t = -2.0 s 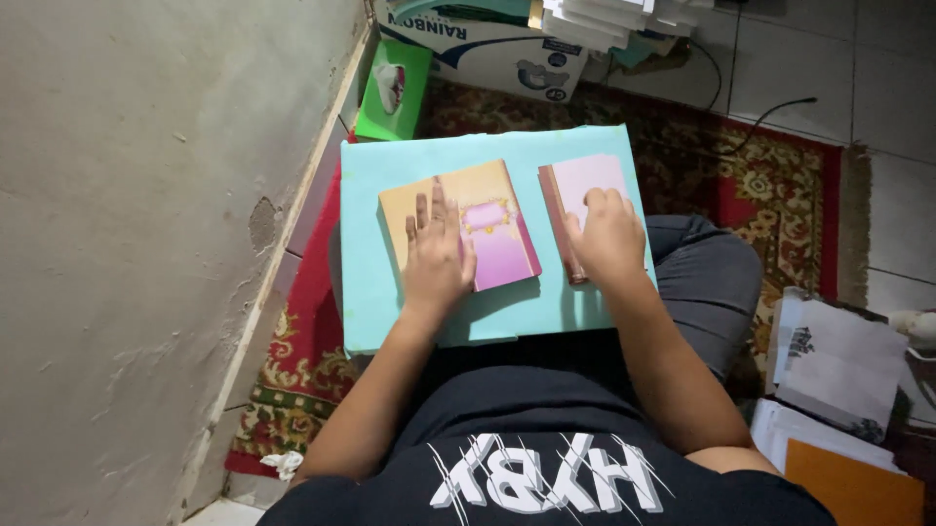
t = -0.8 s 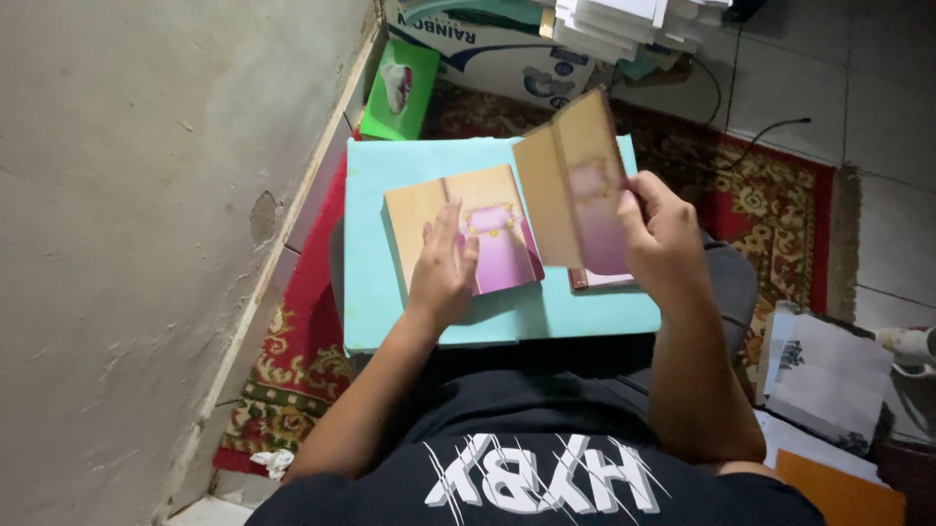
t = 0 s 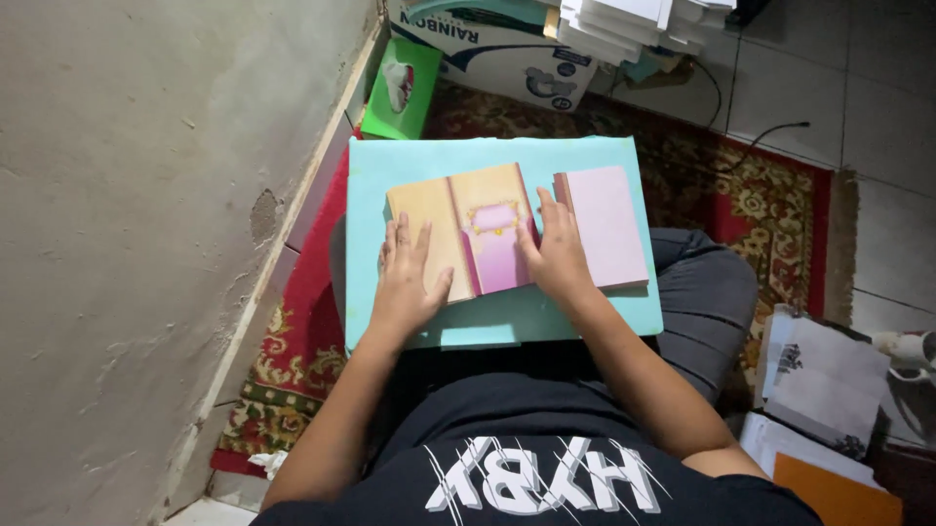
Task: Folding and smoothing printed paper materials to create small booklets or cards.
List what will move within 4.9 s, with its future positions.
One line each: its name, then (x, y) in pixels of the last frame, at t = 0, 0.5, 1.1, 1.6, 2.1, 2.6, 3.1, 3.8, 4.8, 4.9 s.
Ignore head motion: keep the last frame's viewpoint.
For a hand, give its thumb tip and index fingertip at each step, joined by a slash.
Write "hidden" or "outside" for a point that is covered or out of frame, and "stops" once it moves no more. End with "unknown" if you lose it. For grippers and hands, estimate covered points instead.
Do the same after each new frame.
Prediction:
left hand: (449, 273)/(428, 224) (448, 239)/(433, 208) (450, 198)/(447, 177) (453, 200)/(455, 181) (451, 197)/(452, 175) (454, 201)/(454, 177) (464, 212)/(455, 177) (474, 212)/(457, 174) (456, 257)/(447, 218) (456, 259)/(446, 217)
right hand: (522, 228)/(539, 188) (486, 299)/(490, 227) (480, 307)/(463, 251) (478, 313)/(470, 249) (476, 283)/(471, 233) (476, 254)/(496, 203) (486, 233)/(508, 185) (495, 232)/(505, 184) (459, 236)/(456, 191) (460, 234)/(454, 190)

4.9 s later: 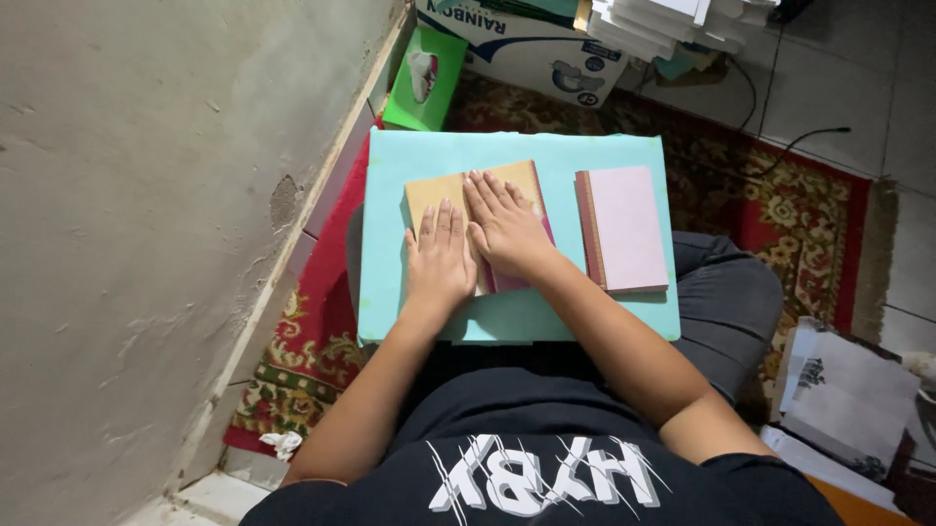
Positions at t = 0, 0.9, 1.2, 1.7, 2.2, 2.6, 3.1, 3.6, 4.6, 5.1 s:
left hand: (467, 253)/(459, 211) (467, 261)/(458, 211) (477, 249)/(457, 208) (484, 183)/(461, 151) (495, 269)/(469, 226) (493, 207)/(468, 168) (473, 237)/(462, 198) (470, 247)/(464, 206) (489, 218)/(471, 179) (479, 244)/(473, 205)
right hand: (471, 228)/(468, 183) (477, 214)/(475, 174) (505, 235)/(511, 191) (504, 235)/(510, 191) (507, 238)/(512, 192) (507, 237)/(514, 193) (507, 239)/(513, 194) (475, 241)/(469, 192) (505, 240)/(512, 196) (595, 238)/(630, 200)

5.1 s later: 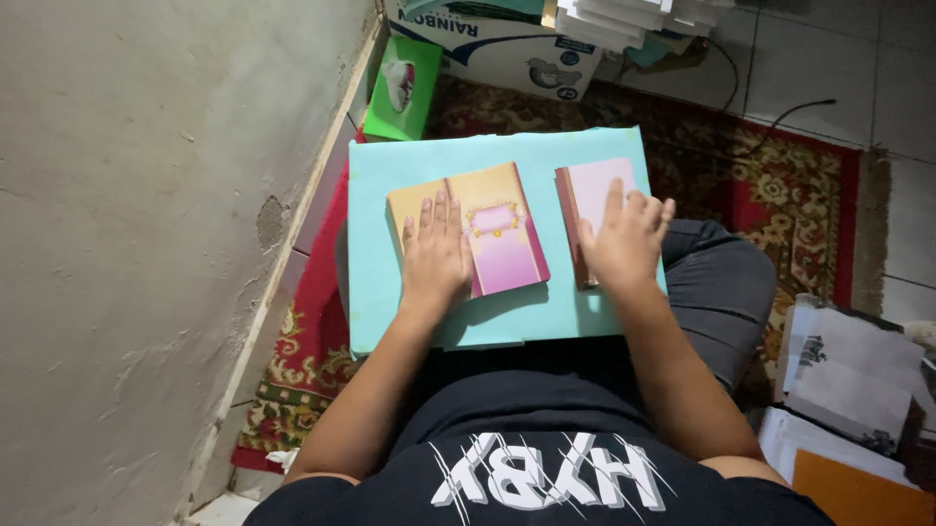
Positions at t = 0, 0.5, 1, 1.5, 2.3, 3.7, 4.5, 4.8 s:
yellow and pink printed card: (598, 216) (598, 216) (617, 212) (609, 206) (569, 210) (467, 230) stops
left hand: (464, 239)/(456, 199) (477, 234)/(472, 196) (470, 243)/(474, 205) (465, 242)/(468, 204) (416, 233)/(424, 203) (467, 261)/(440, 215) (451, 221)/(448, 191) (483, 272)/(473, 227)
right hand: (583, 224)/(616, 183) (574, 243)/(619, 208) (593, 252)/(615, 235) (610, 243)/(620, 247) (593, 235)/(584, 211) (495, 269)/(486, 233) (476, 269)/(466, 229) (473, 252)/(474, 235)

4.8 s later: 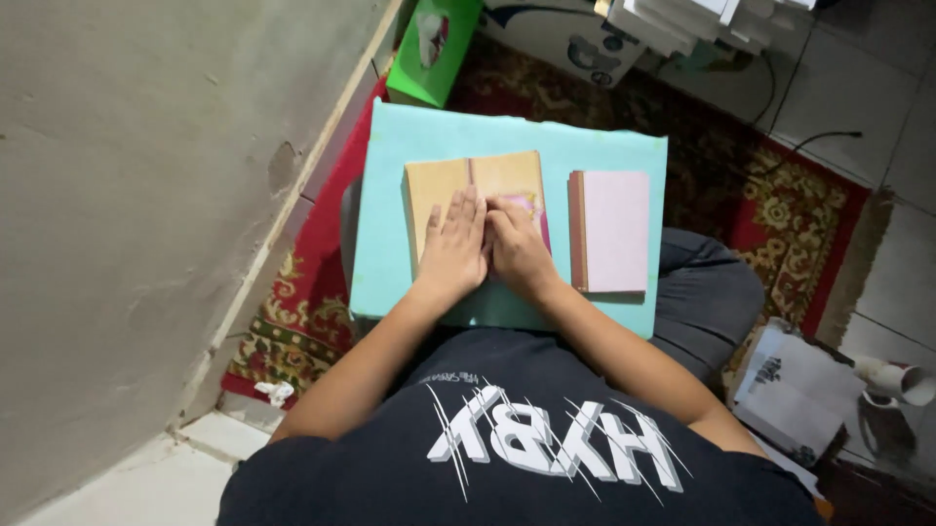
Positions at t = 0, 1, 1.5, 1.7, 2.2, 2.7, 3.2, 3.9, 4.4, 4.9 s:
yellow and pink printed card: (608, 231) (608, 231) (608, 231) (608, 231) (608, 231) (626, 215) (631, 198) (480, 205) stops
left hand: (484, 247)/(482, 201) (472, 225)/(459, 184) (487, 240)/(480, 193) (483, 236)/(489, 195) (487, 209)/(482, 169) (486, 211)/(479, 168) (473, 221)/(483, 188) (457, 227)/(439, 187) (468, 232)/(449, 191) (473, 233)/(450, 189)
right hand: (480, 231)/(483, 214) (485, 233)/(481, 185) (496, 222)/(491, 198) (497, 220)/(491, 196) (551, 245)/(563, 219) (575, 238)/(616, 224) (684, 228)/(674, 230) (542, 222)/(549, 186) (540, 221)/(547, 178) (502, 240)/(499, 209)

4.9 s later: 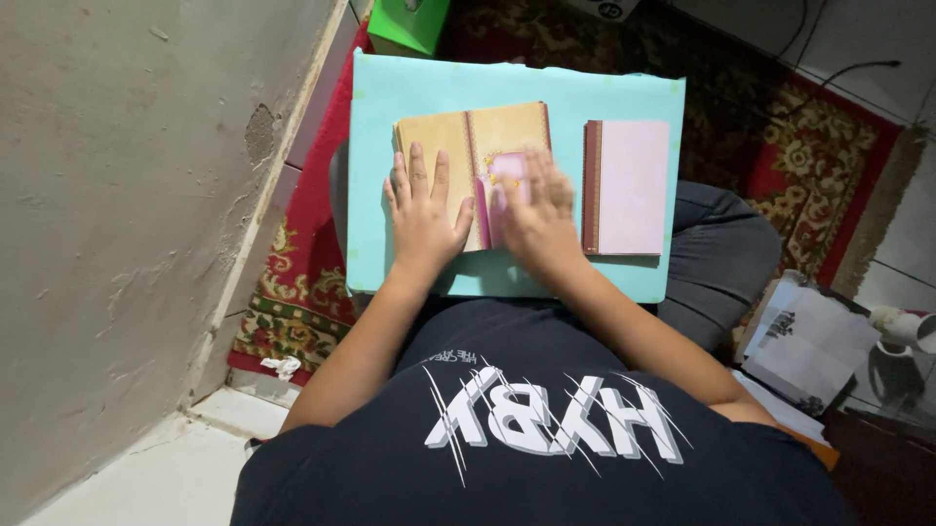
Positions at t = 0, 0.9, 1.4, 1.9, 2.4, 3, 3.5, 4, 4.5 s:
left hand: (471, 201)/(444, 154) (456, 153)/(449, 117) (455, 145)/(452, 115) (458, 143)/(455, 114) (458, 147)/(451, 114) (485, 207)/(485, 163) (486, 201)/(485, 157) (482, 203)/(484, 162) (477, 200)/(481, 168)
right hand: (503, 208)/(498, 174) (483, 259)/(468, 199) (471, 194)/(466, 144) (474, 177)/(468, 131) (494, 196)/(504, 147) (546, 217)/(532, 168) (805, 478)/(853, 483) (592, 198)/(618, 197) (578, 207)/(608, 202)

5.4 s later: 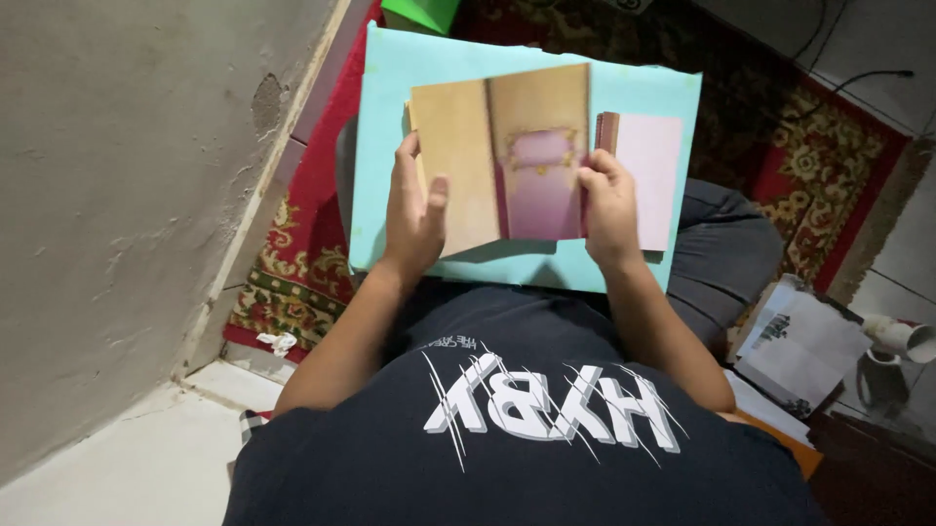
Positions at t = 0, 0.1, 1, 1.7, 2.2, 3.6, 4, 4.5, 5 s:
yellow and pink printed card: (500, 161) (489, 162) (483, 166) stops
left hand: (446, 179)/(425, 132) (462, 187)/(415, 130) (478, 193)/(439, 136) (473, 193)/(440, 135) (467, 191)/(441, 137) (464, 177)/(457, 132) (465, 176)/(458, 131) (479, 176)/(460, 130) (500, 133)/(480, 82)
right hand: (579, 174)/(573, 177) (565, 181)/(556, 185) (555, 179)/(564, 163) (481, 152)/(474, 125) (483, 162)/(480, 114) (476, 191)/(478, 143) (479, 139)/(487, 89) (514, 173)/(529, 124) (516, 171)/(535, 122)

